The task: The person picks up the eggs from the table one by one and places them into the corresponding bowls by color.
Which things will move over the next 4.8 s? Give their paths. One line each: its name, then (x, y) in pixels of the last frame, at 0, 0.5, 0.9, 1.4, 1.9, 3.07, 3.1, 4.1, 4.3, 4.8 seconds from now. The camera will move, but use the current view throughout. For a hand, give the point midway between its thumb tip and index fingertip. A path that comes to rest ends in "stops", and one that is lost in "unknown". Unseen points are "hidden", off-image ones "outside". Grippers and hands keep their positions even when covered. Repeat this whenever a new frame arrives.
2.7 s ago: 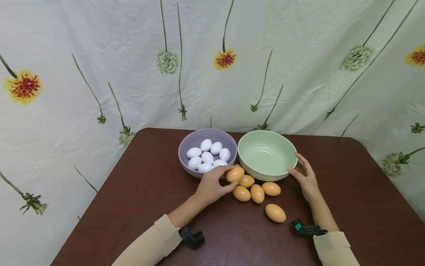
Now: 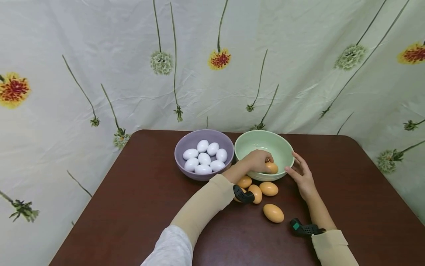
left hand: (264, 167) (264, 168) (265, 165) (264, 154) (252, 162) (234, 190) (234, 191) (234, 200) stops

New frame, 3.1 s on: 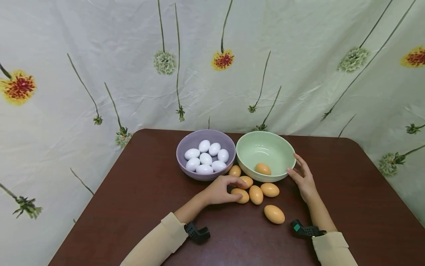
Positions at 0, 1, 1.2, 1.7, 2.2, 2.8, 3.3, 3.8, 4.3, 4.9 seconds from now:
brown egg: (240, 195) (239, 199) (239, 199) (239, 197) (244, 182) (256, 170) (263, 163) (265, 164) (266, 168) (266, 170)
left hand: (235, 191) (235, 200) (235, 200) (235, 198) (241, 184) (252, 171) (260, 164) (261, 165) (260, 168) (260, 169)

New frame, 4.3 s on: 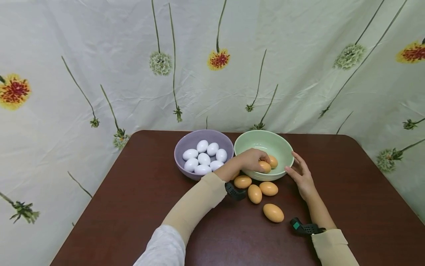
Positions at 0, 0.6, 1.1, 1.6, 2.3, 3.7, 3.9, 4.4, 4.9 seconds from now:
left hand: (258, 167) (258, 168) (260, 169) (264, 163) (256, 166) (240, 181) (240, 181) (237, 187) (234, 189)

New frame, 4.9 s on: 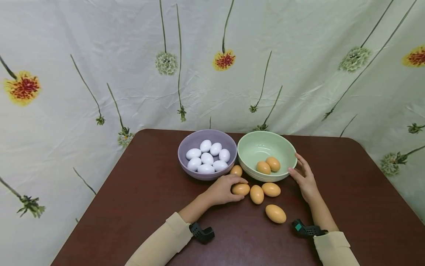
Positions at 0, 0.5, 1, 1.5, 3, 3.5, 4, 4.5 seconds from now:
brown egg: (241, 189) (241, 187) (242, 183) (246, 175) (260, 162) (263, 167) stops
left hand: (237, 189) (236, 187) (238, 183) (242, 176) (256, 163) (257, 167) stops

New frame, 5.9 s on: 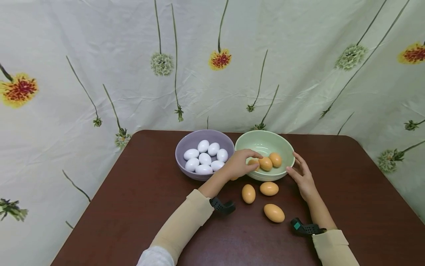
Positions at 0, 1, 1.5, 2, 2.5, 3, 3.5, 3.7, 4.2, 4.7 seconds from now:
brown egg: (248, 194) (248, 194) (248, 194) (249, 194) (249, 194) (249, 193) (250, 193) (250, 193) (251, 191) (255, 180)
left hand: (252, 161) (243, 172) (242, 184) (244, 189) (245, 193) (245, 195) (245, 195) (245, 195) (248, 191) (251, 182)

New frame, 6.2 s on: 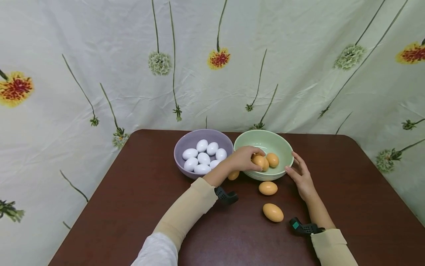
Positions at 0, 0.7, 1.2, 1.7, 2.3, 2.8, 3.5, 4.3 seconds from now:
left hand: (255, 163) (256, 165) (256, 165) (255, 165) (259, 154) (250, 158) (239, 168) (234, 175)

